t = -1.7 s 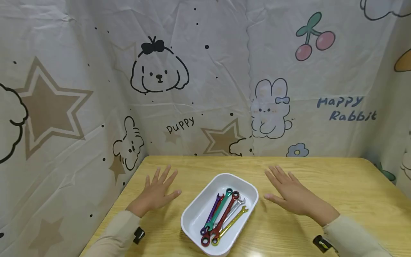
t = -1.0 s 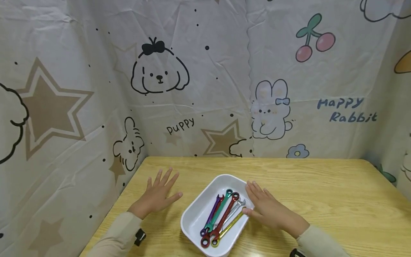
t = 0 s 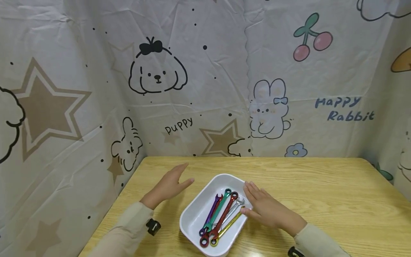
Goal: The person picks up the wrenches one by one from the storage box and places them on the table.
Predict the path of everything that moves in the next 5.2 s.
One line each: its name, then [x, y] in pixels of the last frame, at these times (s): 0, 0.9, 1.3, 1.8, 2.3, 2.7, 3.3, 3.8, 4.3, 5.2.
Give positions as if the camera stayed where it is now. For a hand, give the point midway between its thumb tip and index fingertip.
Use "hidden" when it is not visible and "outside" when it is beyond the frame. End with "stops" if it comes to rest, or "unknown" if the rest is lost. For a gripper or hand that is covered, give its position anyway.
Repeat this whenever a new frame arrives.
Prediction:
green ratchet wrench: [218, 209] [218, 209] [218, 209] [219, 209] [217, 207] [217, 206] [218, 197] [195, 180] [186, 185] [191, 189]
left hand: [191, 170] [222, 195] [220, 203] [220, 204] [217, 200] [214, 199] [219, 192] [197, 176] [187, 179] [191, 185]

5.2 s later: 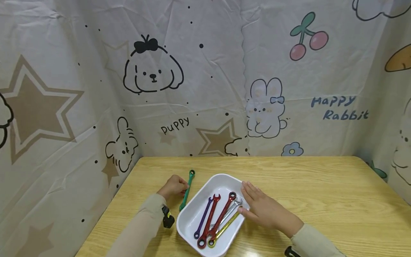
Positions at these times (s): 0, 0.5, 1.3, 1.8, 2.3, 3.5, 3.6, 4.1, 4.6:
left hand: [188, 186] [186, 186] [182, 185] [182, 185] [183, 185] [202, 165] [206, 167] [224, 184] [226, 200]

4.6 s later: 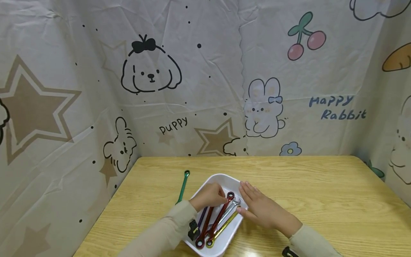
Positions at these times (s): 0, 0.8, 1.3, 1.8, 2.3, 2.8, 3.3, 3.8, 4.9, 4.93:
red ratchet wrench: [221, 214] [221, 214] [221, 213] [221, 212] [222, 207] [216, 196] [198, 181] [180, 177] [173, 188] [173, 188]
left hand: [224, 200] [223, 209] [223, 210] [224, 208] [224, 203] [219, 189] [203, 172] [184, 170] [176, 181] [175, 181]

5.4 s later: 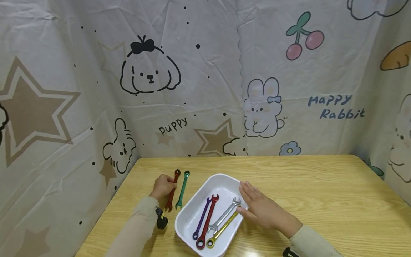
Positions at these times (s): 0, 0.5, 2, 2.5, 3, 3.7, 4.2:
left hand: [176, 183] [176, 183] [174, 184] [174, 184] [174, 184] [195, 165] [222, 180]

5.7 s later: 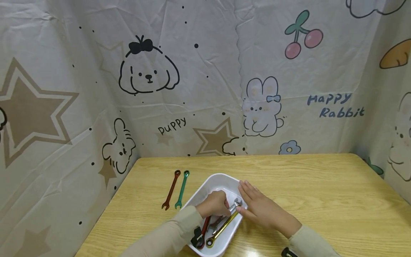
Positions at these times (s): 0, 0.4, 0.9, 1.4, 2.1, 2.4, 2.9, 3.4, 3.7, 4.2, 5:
silver open-end wrench: [225, 214] [225, 215] [224, 213] [224, 211] [215, 197] [203, 188] [182, 180] [167, 181] [163, 184] [162, 188] [162, 190]
left hand: [226, 211] [227, 211] [226, 209] [226, 207] [218, 190] [207, 181] [185, 173] [170, 175] [166, 178] [165, 182] [165, 183]

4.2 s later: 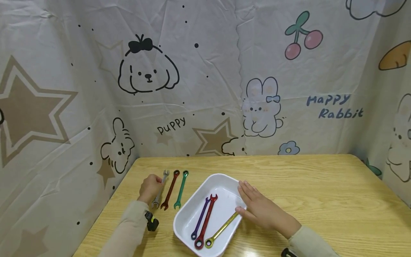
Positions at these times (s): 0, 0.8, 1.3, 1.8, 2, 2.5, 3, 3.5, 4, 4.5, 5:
left hand: [164, 182] [164, 183] [163, 184] [163, 185] [163, 185] [163, 184] [165, 181] [192, 166] [218, 180] [229, 202] [230, 217]

